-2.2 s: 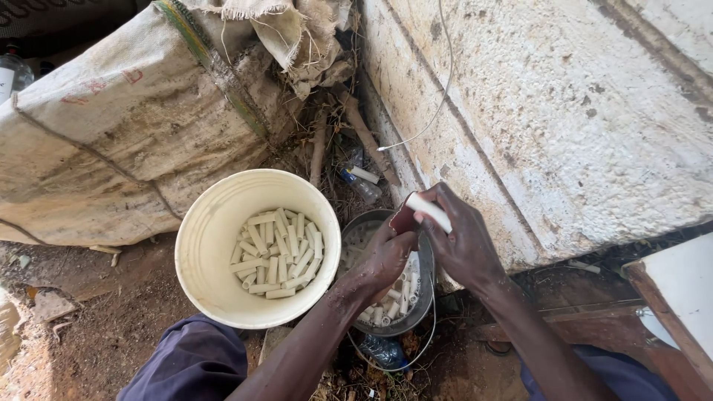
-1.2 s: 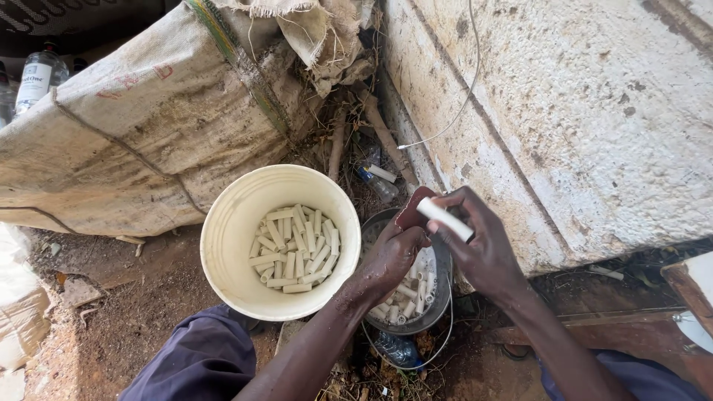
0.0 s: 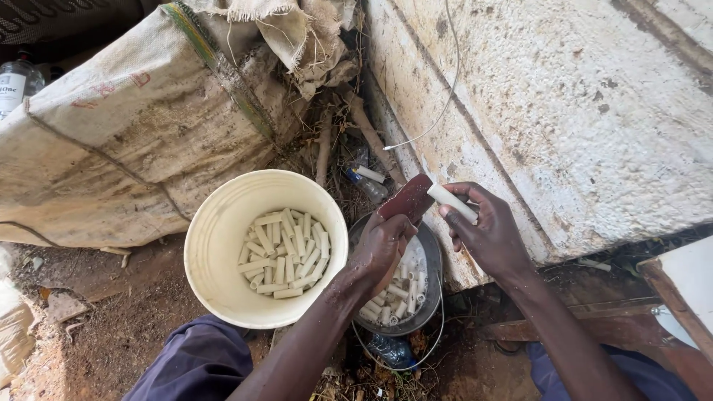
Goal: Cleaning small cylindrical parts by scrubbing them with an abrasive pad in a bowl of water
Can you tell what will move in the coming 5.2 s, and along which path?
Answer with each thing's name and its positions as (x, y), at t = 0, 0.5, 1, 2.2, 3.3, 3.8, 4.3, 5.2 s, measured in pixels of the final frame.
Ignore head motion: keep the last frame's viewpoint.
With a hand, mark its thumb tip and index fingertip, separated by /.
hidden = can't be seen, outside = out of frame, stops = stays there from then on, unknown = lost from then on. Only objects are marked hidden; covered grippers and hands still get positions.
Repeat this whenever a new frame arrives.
small white tube: (452, 203) (461, 201) (455, 202) (450, 203) (433, 212) (415, 224) (431, 211) (428, 219)
left hand: (407, 237)/(412, 218) (416, 241)/(420, 224) (406, 241)/(410, 212) (406, 200)/(404, 198) (373, 181)/(411, 188) (376, 198)/(406, 200) (383, 187)/(410, 190) (379, 189)/(399, 191)
right hand: (446, 209)/(444, 188) (443, 209)/(448, 197) (446, 203)/(454, 195) (460, 200)/(442, 189) (425, 218)/(427, 209) (420, 228)/(423, 218) (430, 212)/(424, 212) (434, 216)/(426, 219)

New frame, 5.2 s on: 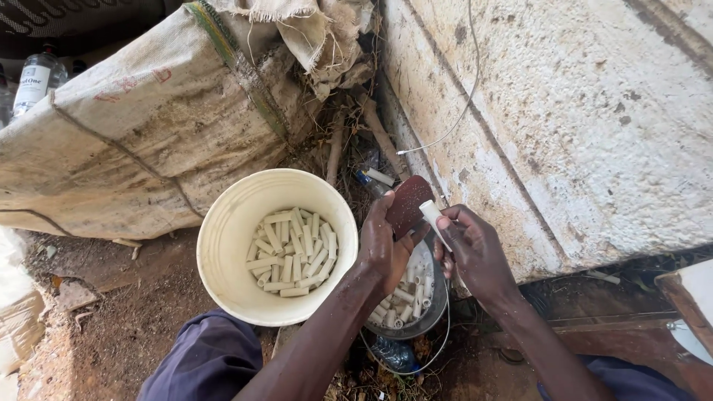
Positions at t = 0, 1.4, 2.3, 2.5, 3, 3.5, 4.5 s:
dark red abrasive pad: (408, 204) hidden hidden hidden hidden hidden (388, 223)
small white tube: (438, 224) hidden (419, 283) (416, 266) (364, 227) hidden hidden
left hand: (390, 192)/(409, 195) (396, 311)/(392, 317) (396, 296)/(404, 291) (406, 311)/(400, 318) (401, 343)/(396, 331) (399, 311)/(394, 315) (374, 215)/(376, 223)
right hand: (444, 221)/(435, 224) (399, 297)/(404, 300) (415, 288)/(417, 282) (411, 270)/(417, 261) (359, 231)/(363, 222) (416, 261)/(399, 242) (418, 247)/(417, 225)

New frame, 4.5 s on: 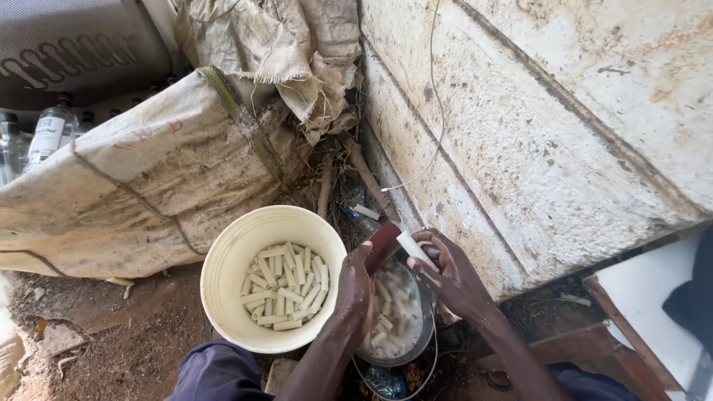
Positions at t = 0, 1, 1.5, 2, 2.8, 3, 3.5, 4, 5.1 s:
dark red abrasive pad: (381, 244) (402, 249) (403, 249) (387, 241) (396, 242) (397, 238) (396, 232) (394, 236) (397, 226)
small white tube: (418, 252) (429, 238) (431, 237) (446, 230) (426, 239) (414, 250) (424, 240) (417, 242) (424, 248)
left hand: (370, 236)/(370, 246) (391, 247)/(406, 245) (395, 239)/(405, 247) (368, 235)/(380, 238) (391, 232)/(398, 238) (390, 238)/(395, 246) (383, 227)/(396, 222) (386, 230)/(402, 233) (383, 227)/(400, 219)
right hand: (408, 264)/(406, 246) (421, 239)/(424, 234) (421, 234)/(422, 233) (437, 227)/(443, 222) (417, 244)/(414, 239) (408, 255)/(404, 249) (429, 232)/(414, 248) (408, 251)/(414, 240) (431, 237)/(412, 257)

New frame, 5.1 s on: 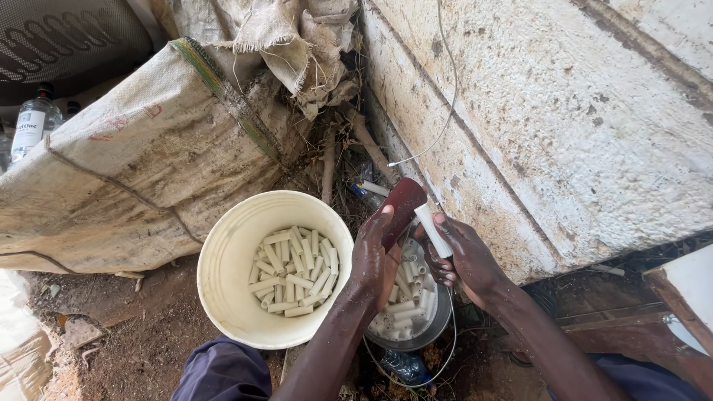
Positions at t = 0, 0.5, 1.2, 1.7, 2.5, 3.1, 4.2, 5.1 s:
dark red abrasive pad: (401, 208) (409, 215) (416, 219) (398, 209) (402, 222) stops
small white tube: (433, 231) (431, 238) (425, 250) (454, 221) (410, 259) (416, 244) (437, 230) (452, 220)
left hand: (386, 210)/(405, 200) (407, 231)/(425, 242) (414, 209)/(422, 236) (386, 218)/(396, 210) (377, 240)/(391, 216) (385, 214)/(403, 210) (380, 208)/(394, 209) (380, 218)/(391, 220)
right hand: (442, 218)/(421, 241) (419, 232)/(417, 245) (411, 245)/(404, 258) (460, 204)/(433, 231) (399, 259)/(400, 249) (426, 232)/(412, 250) (450, 212)/(421, 231) (454, 218)/(445, 214)

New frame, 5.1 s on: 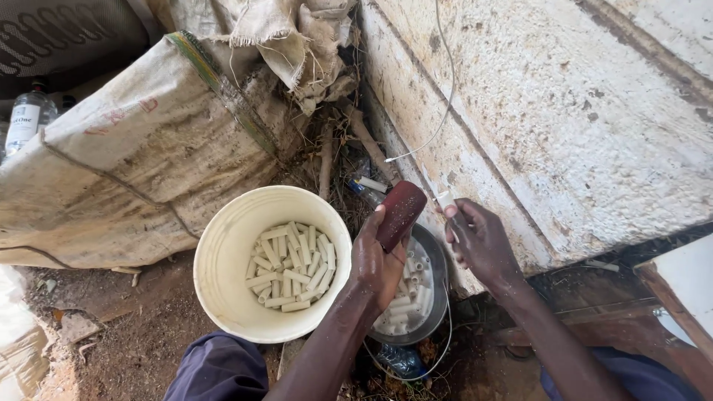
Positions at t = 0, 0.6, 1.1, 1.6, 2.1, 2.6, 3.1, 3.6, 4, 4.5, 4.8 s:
dark red abrasive pad: (399, 213) (398, 211) (400, 216) (408, 215) (411, 212) (413, 217) (414, 206) (419, 212) stops
small white tube: (450, 214) (417, 243) (457, 214) (444, 219) (429, 227) (459, 214) (445, 205) (459, 215) (457, 214) (450, 221) (452, 213)
left hand: (378, 212)/(390, 214) (385, 209)/(396, 215) (382, 214)/(390, 214) (393, 214)/(399, 212) (394, 208)/(405, 214) (397, 208)/(407, 211) (411, 224)/(408, 209) (407, 228)/(419, 217) (403, 220)/(406, 215) (418, 227)/(426, 192) (402, 246)/(412, 212)
right hand: (452, 212)/(443, 209) (400, 243)/(403, 247) (465, 201)/(455, 217) (441, 204)/(429, 220) (420, 233)/(429, 223) (468, 198)/(446, 228) (454, 204)/(446, 212) (454, 203)/(449, 213) (462, 194)/(444, 225) (441, 223)/(441, 219) (439, 214)/(445, 211)

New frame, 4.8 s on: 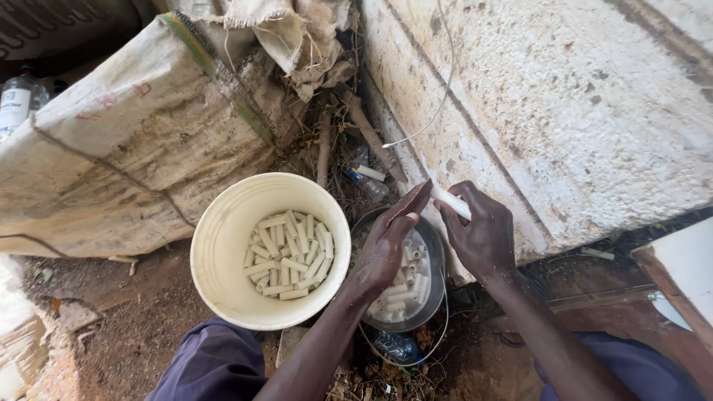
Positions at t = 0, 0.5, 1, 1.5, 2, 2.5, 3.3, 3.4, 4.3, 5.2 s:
dark red abrasive pad: (414, 200) (401, 196) (413, 206) (400, 206) (404, 211) (403, 202) (413, 195) (410, 199) (410, 215) (395, 196)
small white tube: (450, 202) (448, 193) (420, 220) (448, 207) (440, 206) (426, 211) (439, 213) (436, 215) (438, 209) (406, 221)
left hand: (399, 234)/(409, 201) (403, 194)/(407, 167) (386, 211)/(402, 204) (377, 194)/(393, 187) (385, 199)/(399, 195) (389, 202)/(398, 198) (412, 208)/(415, 204) (413, 208)/(413, 203) (396, 205)/(403, 217) (375, 186)/(402, 190)
right hand: (436, 202)/(443, 199) (440, 203)/(443, 182) (412, 226)/(411, 216) (440, 197)/(441, 201) (453, 197)/(443, 200) (417, 215)/(425, 210) (435, 204)/(431, 211) (432, 208)/(427, 213) (424, 209)/(432, 206) (419, 223)/(402, 234)

